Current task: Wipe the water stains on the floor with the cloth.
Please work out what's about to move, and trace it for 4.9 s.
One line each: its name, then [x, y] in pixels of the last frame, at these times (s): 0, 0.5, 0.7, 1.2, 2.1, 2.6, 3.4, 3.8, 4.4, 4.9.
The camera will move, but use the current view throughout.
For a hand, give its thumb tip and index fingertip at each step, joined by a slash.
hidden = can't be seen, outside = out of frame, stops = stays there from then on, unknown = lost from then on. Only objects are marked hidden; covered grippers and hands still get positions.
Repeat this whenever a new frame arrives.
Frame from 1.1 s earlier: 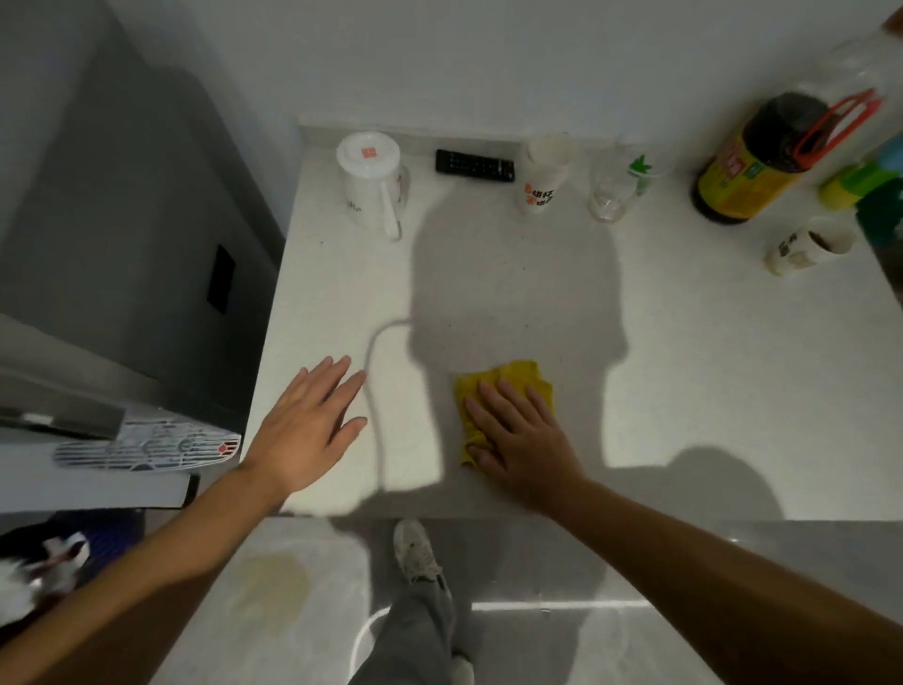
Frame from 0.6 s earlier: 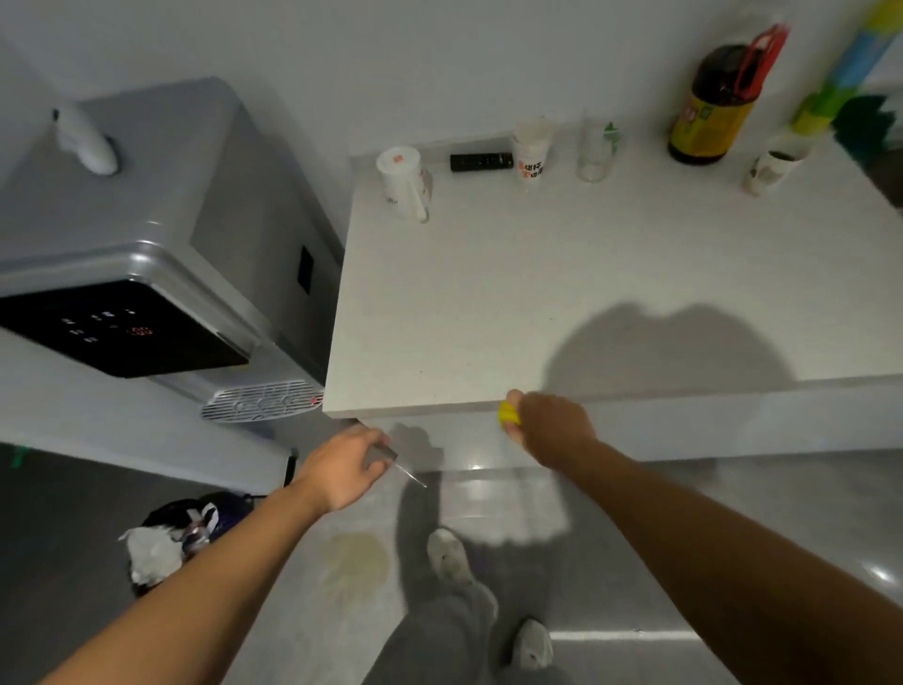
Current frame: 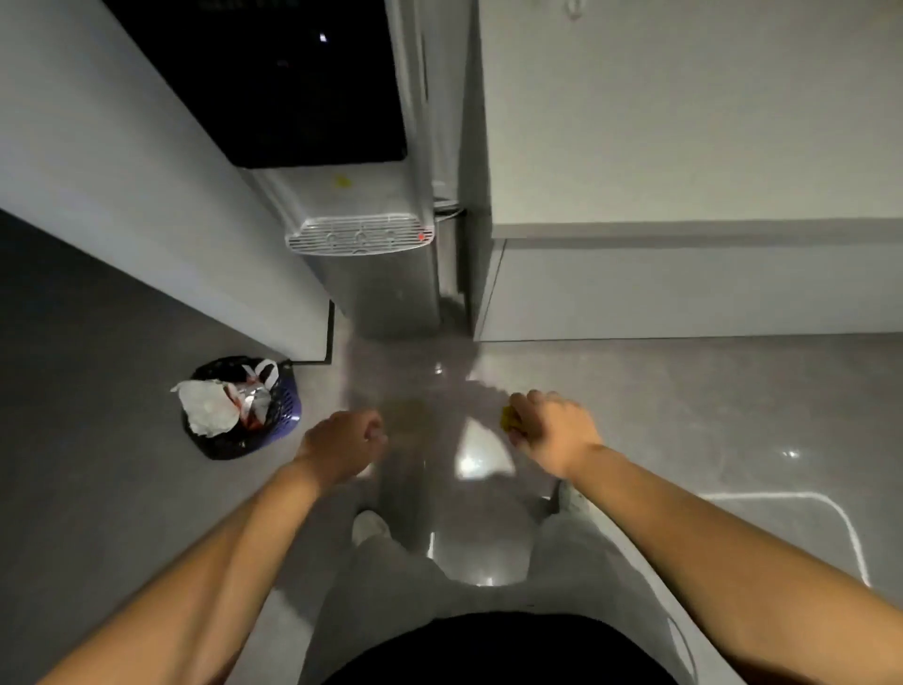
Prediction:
yellow cleaning cloth: [509, 419] [398, 461] [412, 475] [419, 486] [450, 453] [436, 418] [423, 451] [408, 441] [374, 399] [407, 443]
left hand: [382, 434]/[381, 434] [315, 463]/[313, 461] [338, 465]/[336, 459] [368, 463]/[359, 440] [378, 466]/[361, 435] [367, 465]/[344, 430] [365, 469]/[344, 431] [359, 472]/[330, 436] stops
right hand: [507, 421]/[517, 406] [395, 465]/[405, 453] [409, 472]/[418, 463] [415, 492]/[424, 488] [435, 462]/[449, 444] [421, 422]/[435, 403] [415, 473]/[415, 444] [385, 442]/[410, 427] [388, 414]/[362, 400] [424, 460]/[400, 449]

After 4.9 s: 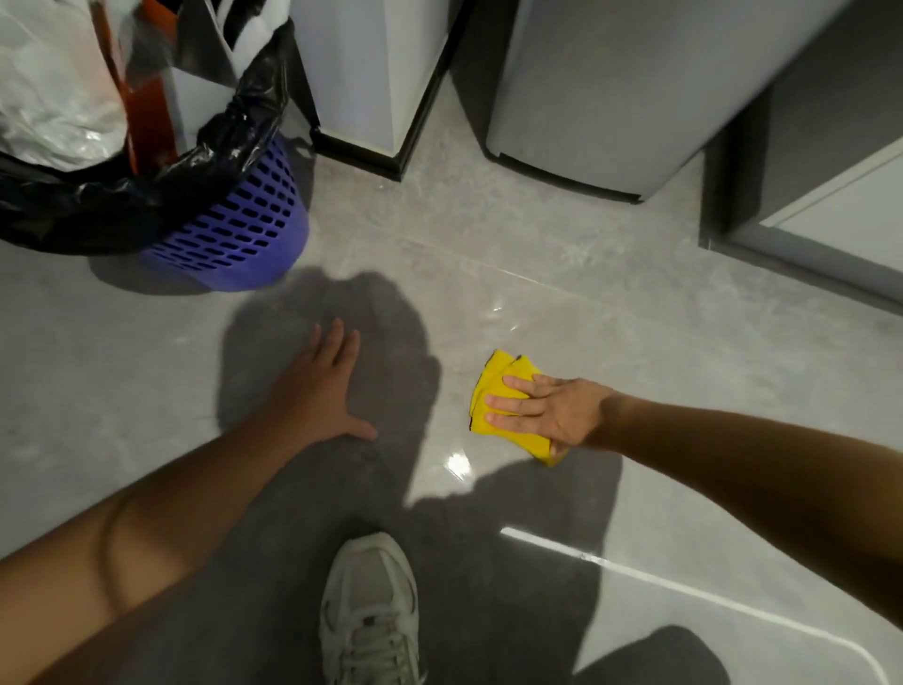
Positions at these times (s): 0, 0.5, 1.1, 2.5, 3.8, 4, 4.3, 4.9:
yellow cleaning cloth: [515, 404] [498, 466] [452, 295] [465, 305] [451, 376] [448, 343] [487, 435] hidden
left hand: [381, 441]/[350, 330] [374, 463]/[329, 353] [364, 469]/[331, 351] [345, 479]/[332, 354] [347, 476]/[333, 353] [347, 474]/[334, 350] [352, 478]/[341, 404] unknown
right hand: [545, 456]/[493, 412] [447, 491]/[498, 434] [455, 347]/[427, 287] [426, 334]/[444, 274] [409, 411]/[428, 356] [425, 364]/[438, 337] [459, 410]/[471, 382] unknown

